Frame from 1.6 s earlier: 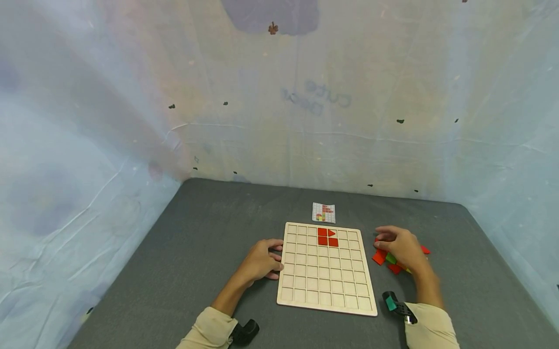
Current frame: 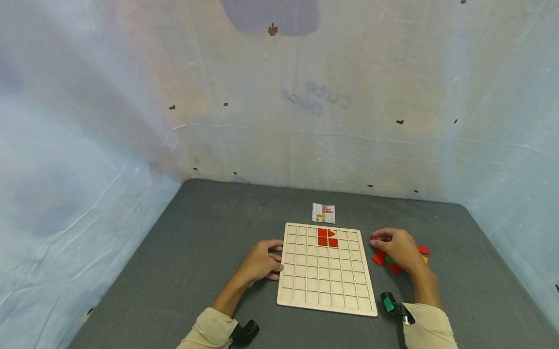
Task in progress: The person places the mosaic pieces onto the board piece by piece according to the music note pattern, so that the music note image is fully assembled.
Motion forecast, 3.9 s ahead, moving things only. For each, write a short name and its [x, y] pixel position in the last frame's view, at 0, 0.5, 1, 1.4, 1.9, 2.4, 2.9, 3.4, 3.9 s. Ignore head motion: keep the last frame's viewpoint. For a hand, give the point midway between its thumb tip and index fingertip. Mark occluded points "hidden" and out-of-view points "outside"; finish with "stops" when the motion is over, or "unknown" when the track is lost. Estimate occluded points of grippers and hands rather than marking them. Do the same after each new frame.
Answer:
red triangular mosaic tile: [374, 238] [365, 237] [355, 237] [347, 239] [344, 241] stops
right hand: [369, 241] [360, 239] [349, 241] [341, 243] [339, 244] [340, 244] [338, 243] [339, 242] [344, 239]

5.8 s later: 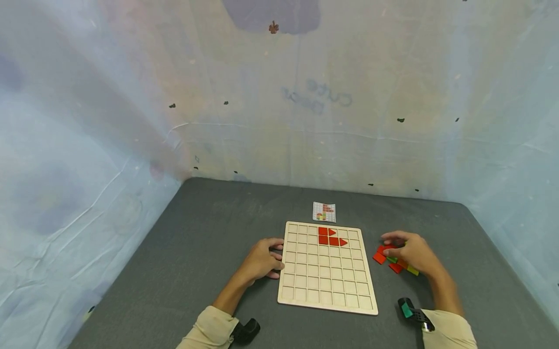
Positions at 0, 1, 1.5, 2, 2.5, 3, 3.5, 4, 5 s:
red square mosaic tile: [383, 250] [381, 248] [382, 246] [376, 242] [363, 241] [351, 240] [338, 242] [330, 244] [323, 250]
right hand: [379, 247] [379, 248] [380, 250] [374, 245] [360, 244] [348, 243] [335, 244] [326, 246] [320, 252]

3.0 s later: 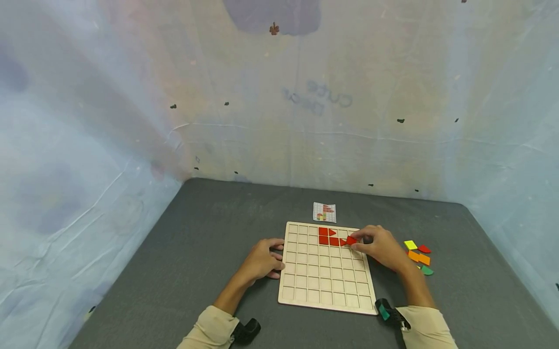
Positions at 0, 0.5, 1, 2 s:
red square mosaic tile: [351, 240] [339, 242] [330, 244] [323, 250]
right hand: [349, 243] [335, 244] [326, 246] [321, 252]

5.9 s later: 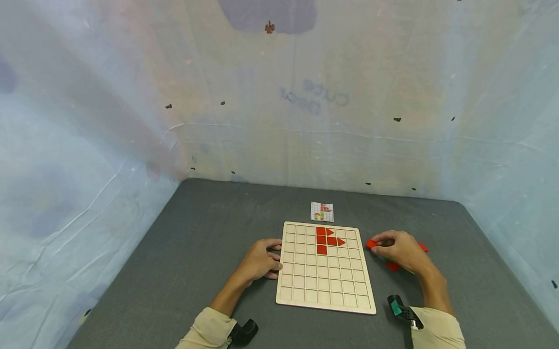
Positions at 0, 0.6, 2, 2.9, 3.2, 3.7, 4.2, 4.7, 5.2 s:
red square mosaic tile: [371, 244] [359, 242] [335, 248] stops
right hand: [370, 248] [356, 246] [333, 251] [331, 253] [330, 253] [347, 244] [369, 239] [384, 241] [396, 247]

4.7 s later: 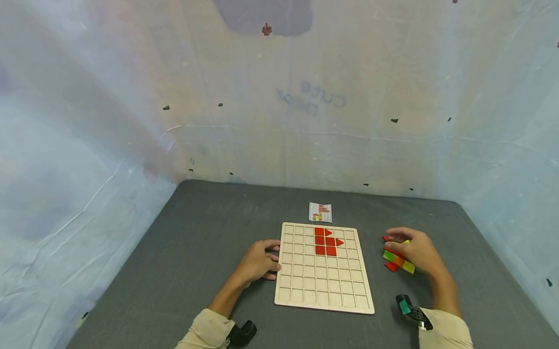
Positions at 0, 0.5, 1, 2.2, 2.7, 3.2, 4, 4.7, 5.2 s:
red square mosaic tile: [398, 252] [398, 252] [396, 249] [397, 246] [392, 244] [379, 242] [355, 245] [343, 250] [342, 252]
right hand: [382, 241] [393, 247] [395, 248] [396, 250] [391, 247] [376, 246] [352, 248] [340, 253] [341, 255]

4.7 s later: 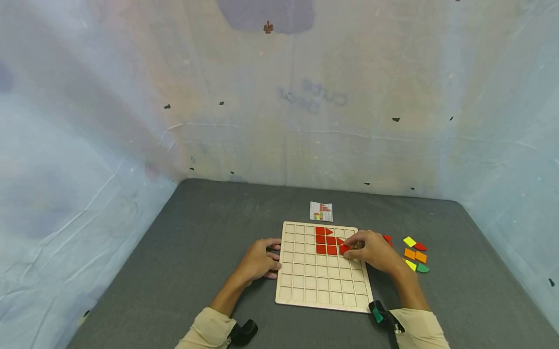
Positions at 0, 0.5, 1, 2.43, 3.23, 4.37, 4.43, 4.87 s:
right hand: [341, 252] [342, 254] [345, 250] [375, 240] [380, 242] [377, 247] stops

